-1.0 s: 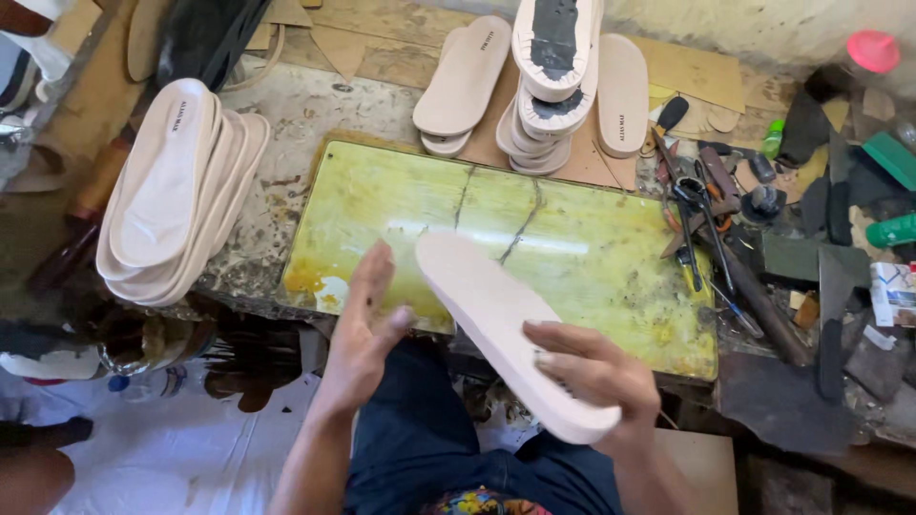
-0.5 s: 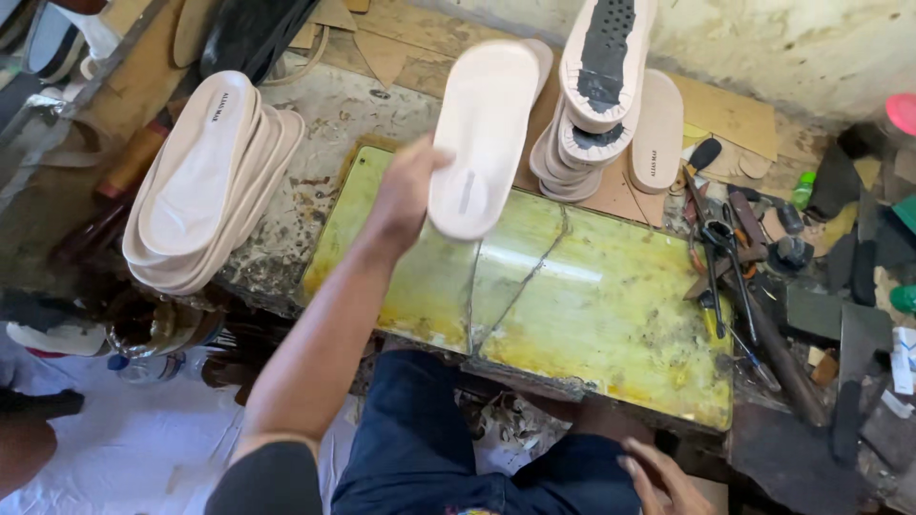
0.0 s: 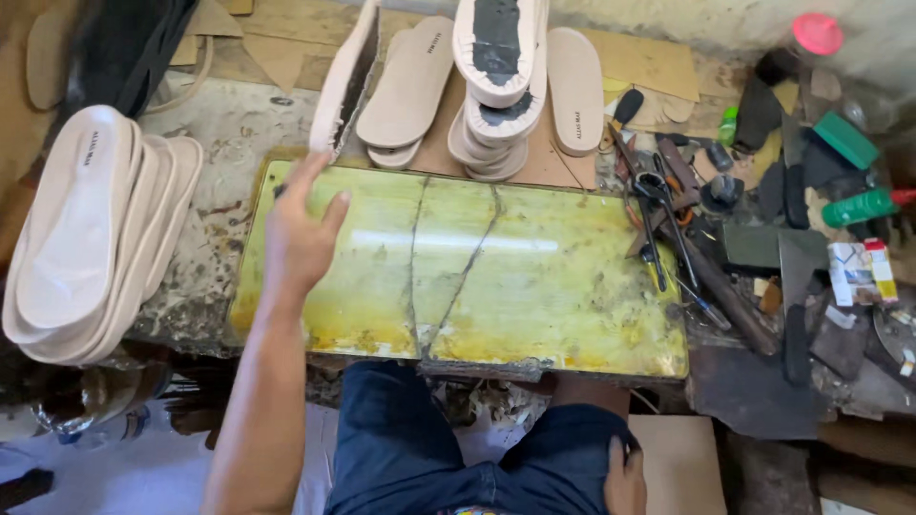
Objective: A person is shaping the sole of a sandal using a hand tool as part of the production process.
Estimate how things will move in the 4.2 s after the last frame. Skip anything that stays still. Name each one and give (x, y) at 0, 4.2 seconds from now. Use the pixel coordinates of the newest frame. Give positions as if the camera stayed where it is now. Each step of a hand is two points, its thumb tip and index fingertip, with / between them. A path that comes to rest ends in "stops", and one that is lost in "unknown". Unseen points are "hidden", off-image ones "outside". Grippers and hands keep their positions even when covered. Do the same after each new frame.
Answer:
beige sandal sole: (348, 79) outside
beige sandal sole: (72, 215) (19, 204)
left hand: (347, 184)/(327, 143) outside
right hand: (620, 435)/(626, 441) (655, 414)/(676, 406)

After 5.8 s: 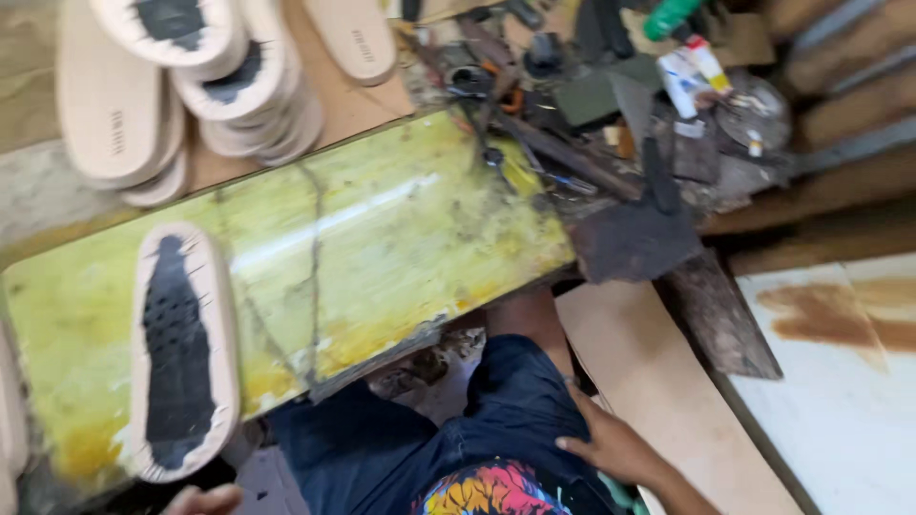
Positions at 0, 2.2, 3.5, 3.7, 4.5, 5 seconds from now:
wide-bladed knife with dark handle: (648, 140) (648, 118) (674, 295) (769, 261) (692, 299) (723, 223)
left hand: (216, 483)/(215, 482) (292, 390)/(249, 390) (319, 396)/(261, 381) (311, 400)/(266, 396) (304, 415)/(263, 397) unknown
right hand: (558, 424)/(567, 378) (635, 109)/(636, 104) (678, 297)/(664, 288) (746, 276)/(761, 265) (690, 302)/(673, 273) (707, 263)/(726, 235)

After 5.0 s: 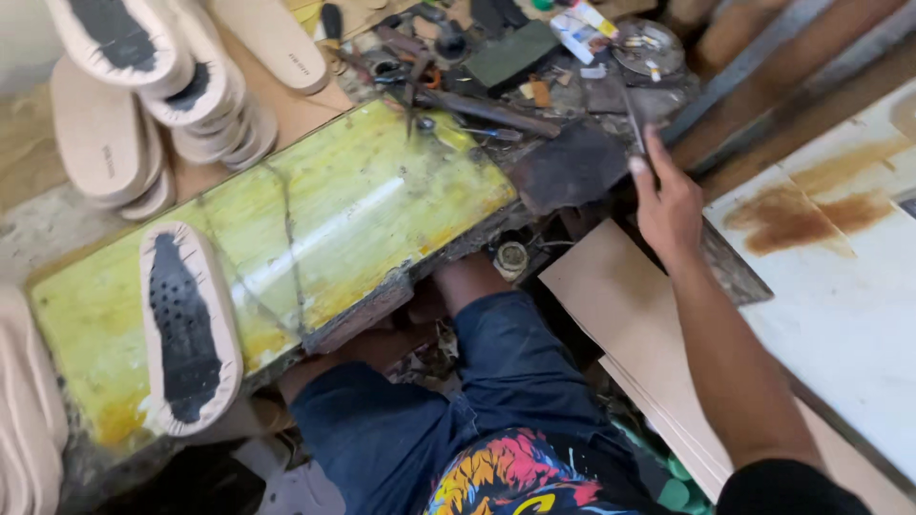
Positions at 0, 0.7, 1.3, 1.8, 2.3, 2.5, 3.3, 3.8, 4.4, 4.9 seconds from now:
beige sandal sole: (189, 329) (189, 329) (189, 329) (189, 329) (189, 329) (189, 329) (188, 324) (234, 354) (237, 307) (231, 293)
wide-bladed knife with dark handle: (640, 140) (417, 285) (410, 232) (640, 143) (633, 164) (634, 161) (619, 189) (463, 170) stops
right hand: (626, 170)/(638, 144) (413, 290)/(398, 270) (379, 242)/(389, 192) (623, 136)/(605, 159) (607, 158)/(601, 166) (599, 165)/(603, 173) (602, 169)/(580, 186) (430, 174)/(411, 191) (432, 169)/(413, 188) (427, 174)/(413, 195)

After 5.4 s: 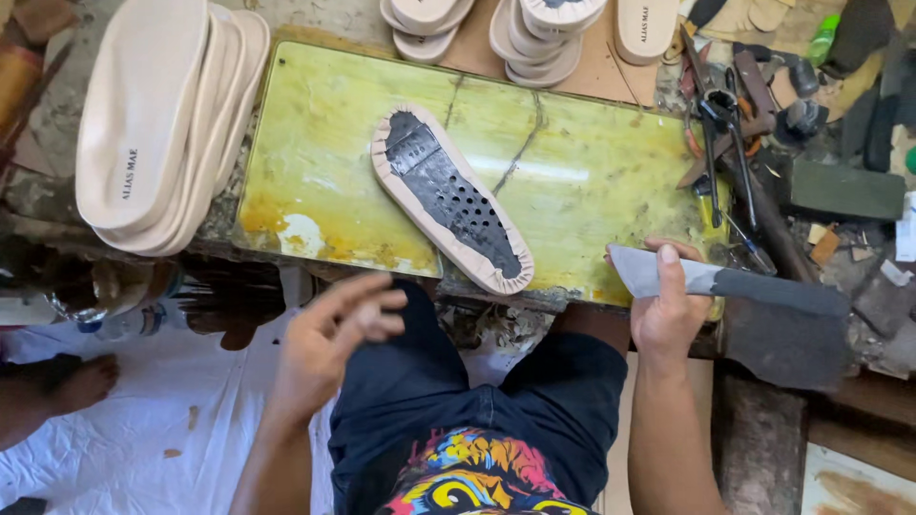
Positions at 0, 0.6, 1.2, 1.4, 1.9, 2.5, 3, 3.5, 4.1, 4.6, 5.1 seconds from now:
beige sandal sole: (451, 199) (497, 170) (486, 169) (485, 168) (485, 165) (483, 169) (482, 178) (447, 165) (447, 180) (433, 191) (420, 237)
wide-bladed knife with dark handle: (720, 282) (725, 279) (655, 166) (637, 160) (625, 151) (654, 201) (658, 262) (638, 174) (628, 169) (660, 201) (660, 243)
left hand: (384, 313)/(380, 269) (485, 145)/(438, 101) (476, 130)/(434, 80) (476, 131)/(434, 80) (473, 132)/(435, 80) (471, 131)/(426, 87) (470, 130)/(425, 92) (422, 144)/(353, 114) (443, 240)/(467, 145) (438, 261)/(455, 158) (451, 291)/(428, 196)
right hand: (664, 245)/(659, 248) (678, 249)/(660, 249) (575, 174)/(565, 183) (560, 173)/(549, 182) (549, 183)/(550, 198) (565, 206)/(564, 214) (572, 246)/(572, 250) (570, 193)/(572, 205) (560, 203)/(559, 215) (570, 215)/(569, 219) (570, 236)/(569, 240)

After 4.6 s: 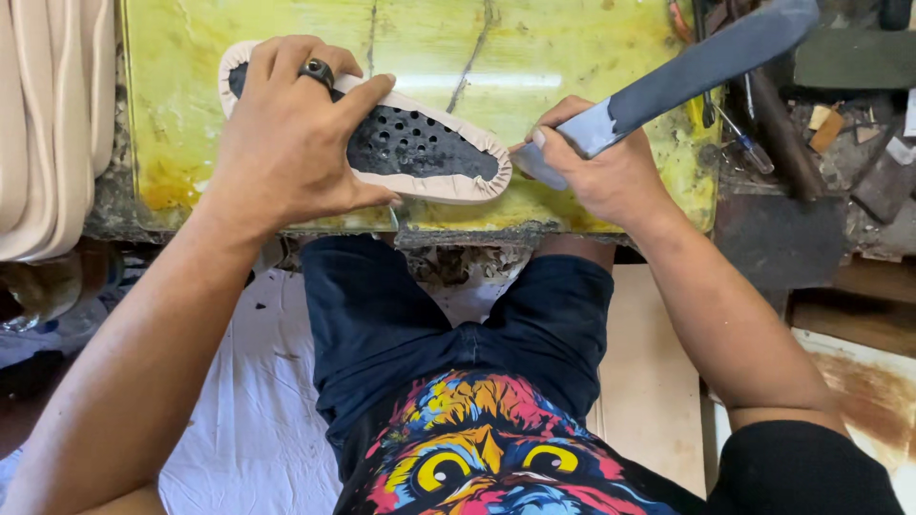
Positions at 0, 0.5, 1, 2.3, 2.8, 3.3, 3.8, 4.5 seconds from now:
beige sandal sole: (366, 126) (362, 183) (374, 229) (461, 245) (466, 248) (487, 194) (488, 198) (447, 111)
wide-bladed knife with dark handle: (644, 100) (646, 154) (645, 192) (655, 110) (652, 177) (653, 52) (652, 150) (795, 281)
left hand: (390, 210)/(385, 78) (409, 244)/(359, 134) (435, 267)/(354, 193) (437, 237)/(417, 217) (445, 242)/(421, 213) (461, 198)/(433, 153) (460, 202)/(437, 155) (413, 151)/(373, 90)
right hand: (537, 133)/(536, 138) (539, 159)/(538, 164) (542, 185)/(540, 189) (553, 126)/(547, 124) (547, 164)/(540, 162) (542, 80)/(541, 85) (545, 142)/(542, 134) (701, 217)/(710, 215)

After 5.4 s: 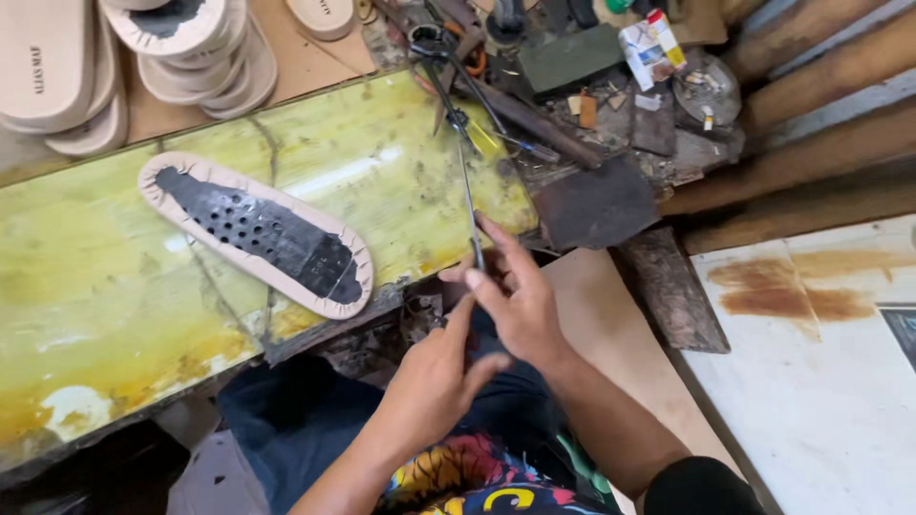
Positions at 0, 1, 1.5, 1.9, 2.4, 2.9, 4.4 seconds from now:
wide-bladed knife with dark handle: (475, 243) (654, 76) (650, 226) (680, 243) (605, 284) (609, 249) (351, 185)
left hand: (496, 356)/(469, 293) (278, 400)/(268, 427) (290, 402)/(270, 406) (272, 385)/(263, 381) (291, 384)/(261, 392) (309, 378)/(281, 378) (202, 306)/(172, 281)
right hand: (475, 268)/(485, 212) (638, 87)/(634, 80) (655, 253)/(666, 221) (680, 280)/(677, 251) (592, 296)/(609, 274) (622, 259)/(602, 272) (312, 190)/(329, 223)

